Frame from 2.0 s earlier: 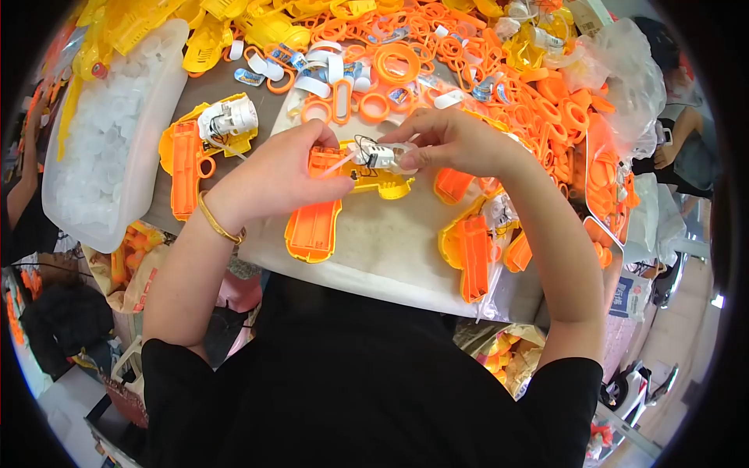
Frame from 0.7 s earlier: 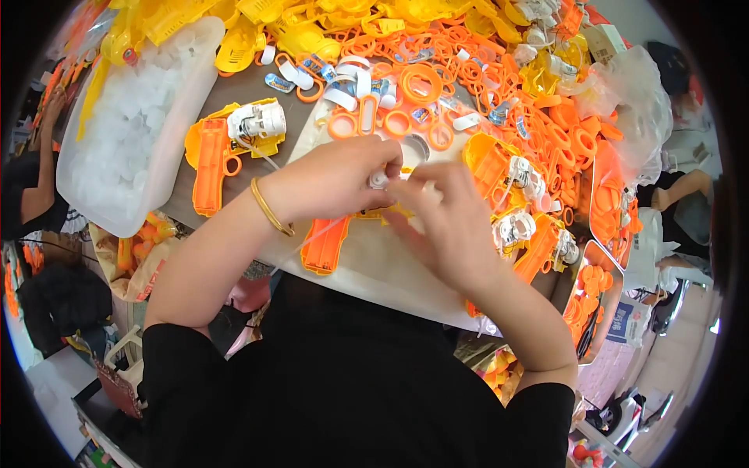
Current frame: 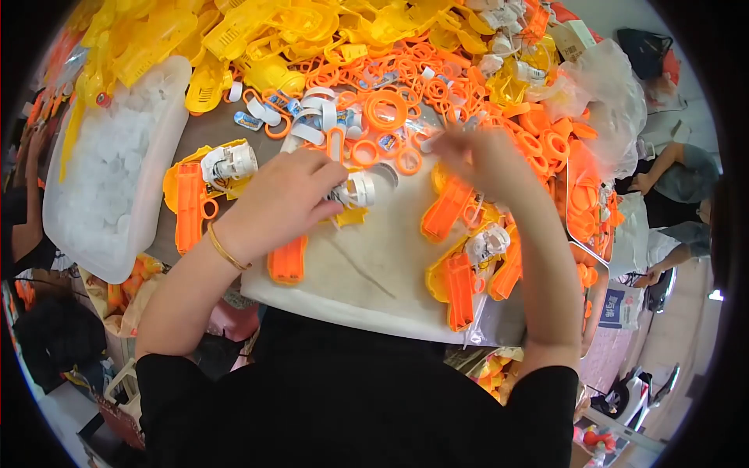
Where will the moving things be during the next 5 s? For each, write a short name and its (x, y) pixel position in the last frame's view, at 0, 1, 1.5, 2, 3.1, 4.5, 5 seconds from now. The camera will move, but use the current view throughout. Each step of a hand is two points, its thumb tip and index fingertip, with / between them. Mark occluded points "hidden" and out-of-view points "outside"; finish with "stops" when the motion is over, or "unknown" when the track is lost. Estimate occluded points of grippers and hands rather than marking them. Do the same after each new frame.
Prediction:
yellow and orange toy gun assembly: (334, 205) (316, 181) (316, 181) (323, 169) (281, 129) stops
orange ring trigger: hidden (352, 168) (326, 209) (290, 154) stops
left hand: (334, 211)/(339, 181) (306, 186)/(312, 168) (320, 187)/(313, 168) (322, 178)/(313, 160) (342, 63)/(344, 32) (308, 328)/(303, 318) (454, 142)/(453, 106)
right hand: (438, 160)/(434, 147) (358, 176)/(361, 179) (326, 208)/(341, 204) (358, 191)/(365, 153) (432, 60)/(421, 39) (486, 53)/(504, 46) (557, 57)/(543, 53)

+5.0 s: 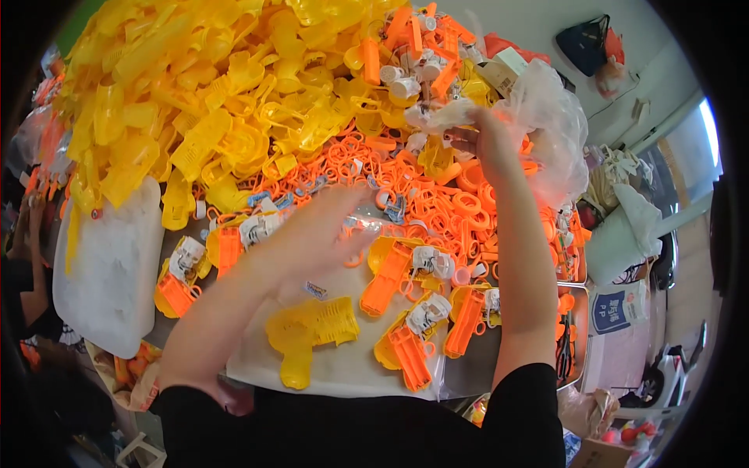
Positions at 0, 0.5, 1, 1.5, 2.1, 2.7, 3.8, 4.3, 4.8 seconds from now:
white wired motor unit: hidden (342, 266) (268, 233) (261, 260) (265, 289) (246, 303) (234, 292) (244, 253) (266, 268)
orange battery holder: hidden hidden (320, 222) (307, 212) (295, 353) (306, 355) (290, 360) stops
white wired motor unit: (451, 116) (415, 205) (404, 129) (356, 135) stops
left hand: (371, 235)/(368, 200) (349, 237)/(341, 207) (257, 222)/(251, 191) (255, 263)/(239, 244) (280, 294)/(269, 257) (259, 322)/(251, 283) (260, 307)/(247, 277) (253, 280)/(248, 253) (261, 292)/(265, 263)
right hand: (469, 109)/(459, 108) (438, 186)/(414, 182) (413, 116)/(391, 121) (332, 224)/(317, 216) (306, 322)/(314, 313) (313, 330)/(317, 319) (306, 320)/(307, 311) (291, 316)/(286, 298) (277, 289)/(273, 275)

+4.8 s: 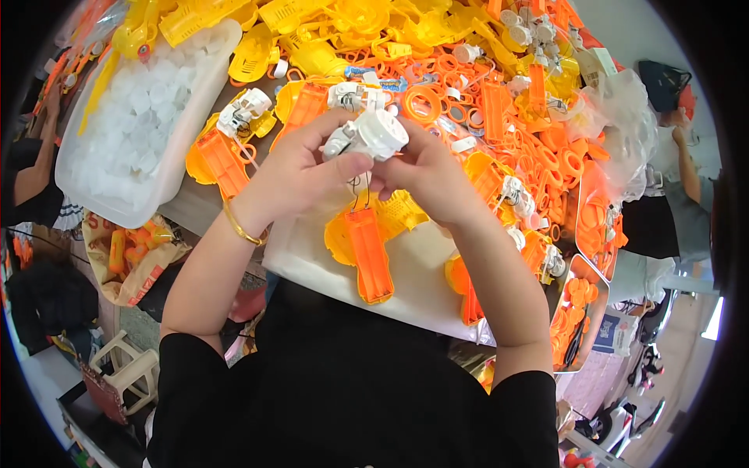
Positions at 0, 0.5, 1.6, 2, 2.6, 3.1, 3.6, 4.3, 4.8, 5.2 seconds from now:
yellow toy gun half shell: (351, 232) (387, 233) (387, 231) (399, 229) (380, 231) (374, 227) (375, 221) (381, 237) (367, 239) (379, 242)
white wired motor unit: (369, 137) (412, 201) (410, 192) (419, 205) (401, 205) (392, 206) (394, 202) (386, 214) (378, 207) (396, 221)
orange battery holder: (369, 254) (377, 264) (377, 263) (366, 275) (351, 245) (338, 243) (333, 237) (328, 254) (325, 266) (326, 280)
left hand: (363, 158)/(368, 131) (404, 222)/(397, 185) (400, 214)/(394, 176) (395, 243)/(407, 184) (365, 250)/(361, 196) (359, 236)/(344, 187) (359, 228)/(350, 185) (373, 245)/(373, 233) (381, 226)/(381, 205) (375, 236)/(380, 213)
right hand: (371, 165)/(366, 150) (404, 235)/(403, 214) (400, 222)/(407, 207) (412, 234)/(413, 185) (416, 229)/(406, 184) (412, 224)/(399, 197) (410, 211)/(399, 193) (398, 241)/(393, 219) (382, 241)/(387, 221) (414, 285)/(396, 274)

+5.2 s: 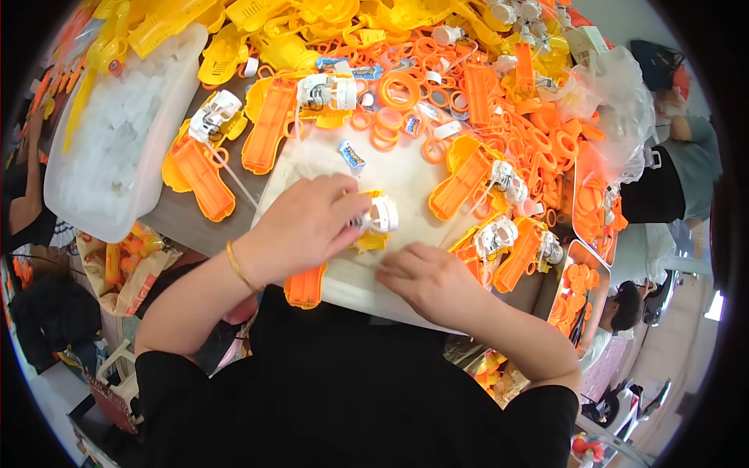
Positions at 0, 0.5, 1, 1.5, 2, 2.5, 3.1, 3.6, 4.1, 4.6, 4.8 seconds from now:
yellow toy gun half shell: (360, 238) (390, 252) (341, 210) (377, 196) (361, 191) (362, 192) (345, 131) (326, 127) stops
white wired motor unit: (376, 214) (407, 230) (349, 186) (389, 177) (381, 165) (377, 163) (363, 110) (372, 109) stops
orange battery holder: (305, 281) (330, 300) (303, 254) (328, 244) (337, 238) (337, 239) (316, 167) (323, 138) stops
white wired motor unit: (447, 36) (447, 36) (447, 36) (447, 36) (447, 36) (447, 36) (447, 36) (447, 36) (443, 82) (447, 83) (455, 77)
orange battery holder: (479, 94) (479, 94) (479, 94) (479, 94) (479, 94) (479, 94) (477, 94) (476, 94) (494, 156) (462, 113) (472, 126)
orange ring trigger: hidden hidden hidden (428, 71) (359, 214) (363, 213) (342, 153) (349, 149) stops
left hand: (355, 232)/(358, 208) (384, 248)/(393, 218) (345, 205)/(341, 173) (369, 196)/(377, 163) (346, 189)/(357, 159) (356, 192)/(355, 158) (336, 124)/(342, 100) (370, 83)/(378, 56) (454, 5)/outside outside outside
right hand: (400, 281)/(379, 271) (434, 84)/(435, 78) (423, 77)/(421, 72) (426, 70)/(433, 66) (356, 227)/(373, 226) (365, 254)/(362, 228) (450, 90)/(457, 81) (480, 75)/(479, 70) (496, 125)/(499, 121) (471, 98)/(474, 90) (474, 99)/(476, 94)

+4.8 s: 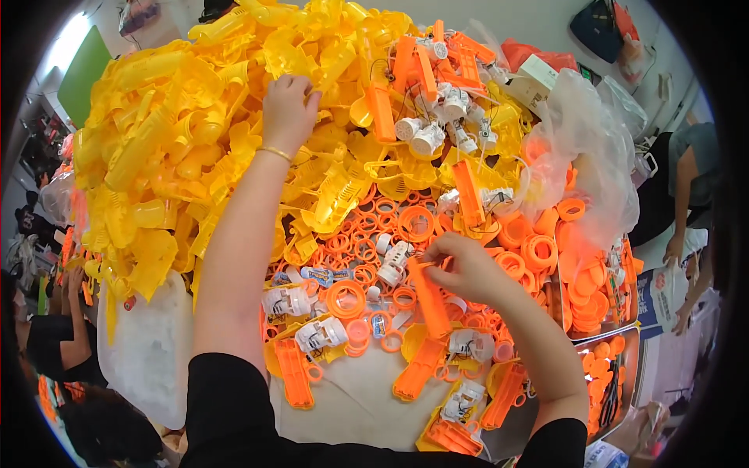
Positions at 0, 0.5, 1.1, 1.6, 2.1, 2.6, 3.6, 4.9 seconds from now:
white wired motor unit: (394, 263) (395, 268) (389, 304) (320, 410) (323, 402) (304, 416) (296, 406) (361, 415)
orange battery holder: (428, 298) (435, 324) (428, 317) (370, 453) (365, 462) (357, 452) (332, 467) (349, 461)
yellow toy gun half shell: (288, 61) (355, 395) (386, 398) (386, 398) (386, 398) (386, 398) (362, 405) (393, 392)
left hand: (315, 95)/(306, 92) (290, 381)/(289, 379) (356, 410)/(369, 392) (346, 423)/(340, 391) (334, 403)/(328, 386) (318, 413)/(312, 395) (297, 417)/(292, 389) (359, 416)/(347, 397)
right hand: (424, 269)/(427, 259) (434, 285)/(444, 279) (423, 276)/(421, 281) (367, 393)/(365, 387) (378, 427)/(383, 418) (373, 421)/(377, 411) (357, 437)/(347, 432) (379, 414)/(378, 398)

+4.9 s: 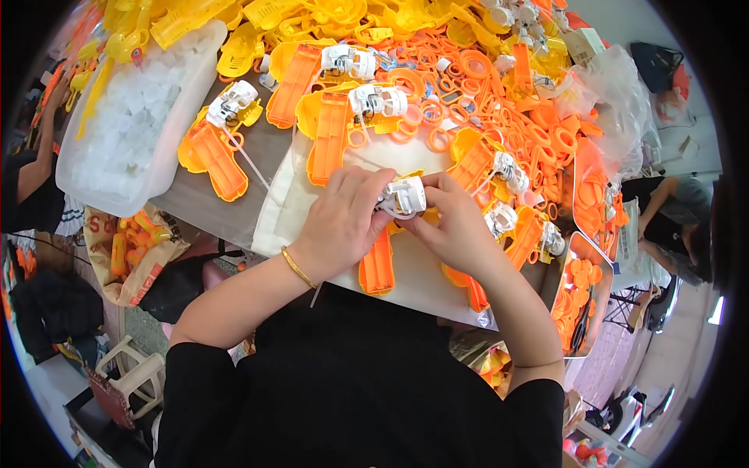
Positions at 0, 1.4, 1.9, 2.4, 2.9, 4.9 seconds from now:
white wired motor unit: (400, 197) (426, 214) (397, 210) (422, 214) (403, 208) (381, 200)
orange battery holder: (377, 257) (369, 245) (361, 239) (356, 241) (347, 236) (333, 216)
yellow toy gun half shell: (394, 226) (405, 205) (377, 201) (383, 207) (371, 214) (366, 214)
left hand: (382, 213)/(390, 169) (389, 235)/(373, 186) (375, 237)/(365, 186) (373, 242)/(379, 210) (362, 236)/(354, 190) (358, 230)/(344, 182)
right hand: (403, 219)/(405, 199) (421, 234)/(421, 190) (399, 232)/(384, 193) (424, 234)/(414, 186) (414, 226)/(407, 193) (398, 223)/(391, 197)

